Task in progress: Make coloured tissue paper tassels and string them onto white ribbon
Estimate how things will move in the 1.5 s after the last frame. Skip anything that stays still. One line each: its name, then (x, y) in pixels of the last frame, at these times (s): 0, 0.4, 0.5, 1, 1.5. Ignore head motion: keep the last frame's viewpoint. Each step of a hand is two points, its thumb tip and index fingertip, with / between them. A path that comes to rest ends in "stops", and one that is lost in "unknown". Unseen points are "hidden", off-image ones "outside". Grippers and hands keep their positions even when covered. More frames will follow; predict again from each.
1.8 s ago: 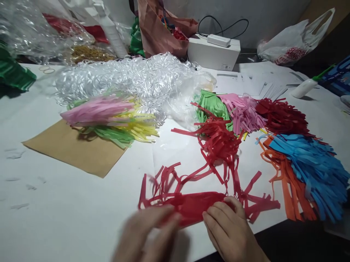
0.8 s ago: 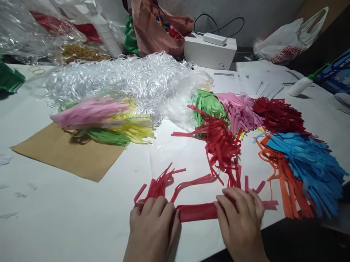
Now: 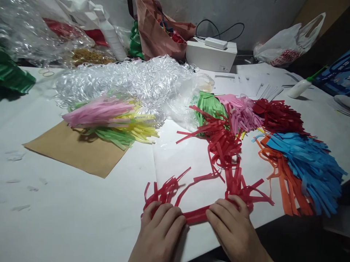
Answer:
left hand: (180, 222)/(187, 223) (177, 213)/(179, 219) (177, 214)/(185, 215) (181, 220)/(189, 225) (180, 217)/(184, 223)
right hand: (218, 220)/(206, 216) (221, 200)/(218, 206) (221, 204)/(213, 203) (202, 220)/(196, 227) (221, 207)/(218, 213)

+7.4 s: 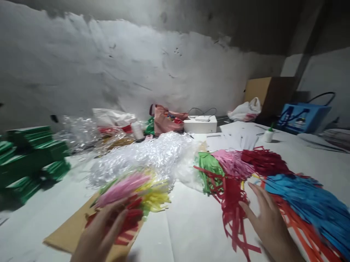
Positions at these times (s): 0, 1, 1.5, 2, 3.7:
red fringed tissue paper: (231, 200) (227, 246) outside outside outside
left hand: (123, 211)/(125, 200) outside unknown
right hand: (243, 200)/(248, 186) outside outside/(225, 258) outside outside

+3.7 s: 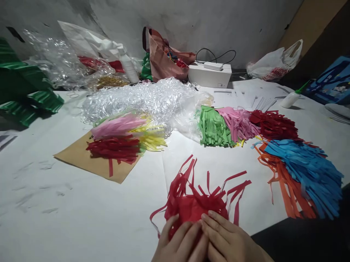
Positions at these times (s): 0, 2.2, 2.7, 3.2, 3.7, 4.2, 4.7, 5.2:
red fringed tissue paper: (192, 211) (203, 209) (192, 209) (191, 219) (193, 215) (189, 212) (191, 226) (188, 217)
right hand: (212, 242)/(205, 242) (230, 206)/(226, 210) (235, 199)/(232, 193) (209, 233)/(195, 228) (209, 207)/(209, 217) (203, 218)/(196, 217) (210, 227)/(201, 224) (217, 221)/(204, 214)

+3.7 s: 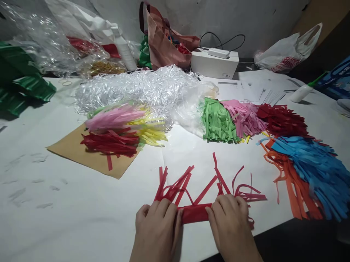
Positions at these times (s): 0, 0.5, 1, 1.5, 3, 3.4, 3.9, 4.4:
red fringed tissue paper: (194, 213) (190, 210) (193, 226) (190, 216) (206, 215) (207, 214) (202, 217) (209, 217)
left hand: (174, 211)/(177, 222) (175, 209)/(177, 214) (176, 219)/(186, 223) (130, 225)/(134, 201) (188, 222)/(191, 223) (187, 213)/(190, 219) (194, 221)/(201, 222) (192, 216)/(193, 222)
right hand: (211, 206)/(211, 216) (206, 218)/(198, 216) (214, 229)/(203, 225) (221, 223)/(207, 214) (227, 216)/(222, 217) (227, 213)/(218, 211) (211, 220)/(205, 224) (229, 213)/(225, 217)

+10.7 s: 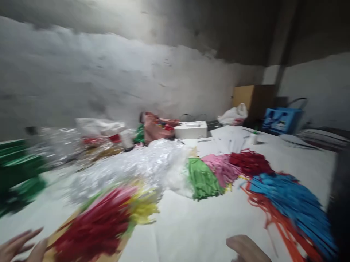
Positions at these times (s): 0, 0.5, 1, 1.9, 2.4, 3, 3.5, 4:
blue fringed tissue paper: (293, 207) (293, 207) (281, 198) (285, 202) (284, 202) (284, 200) (283, 195) (272, 188)

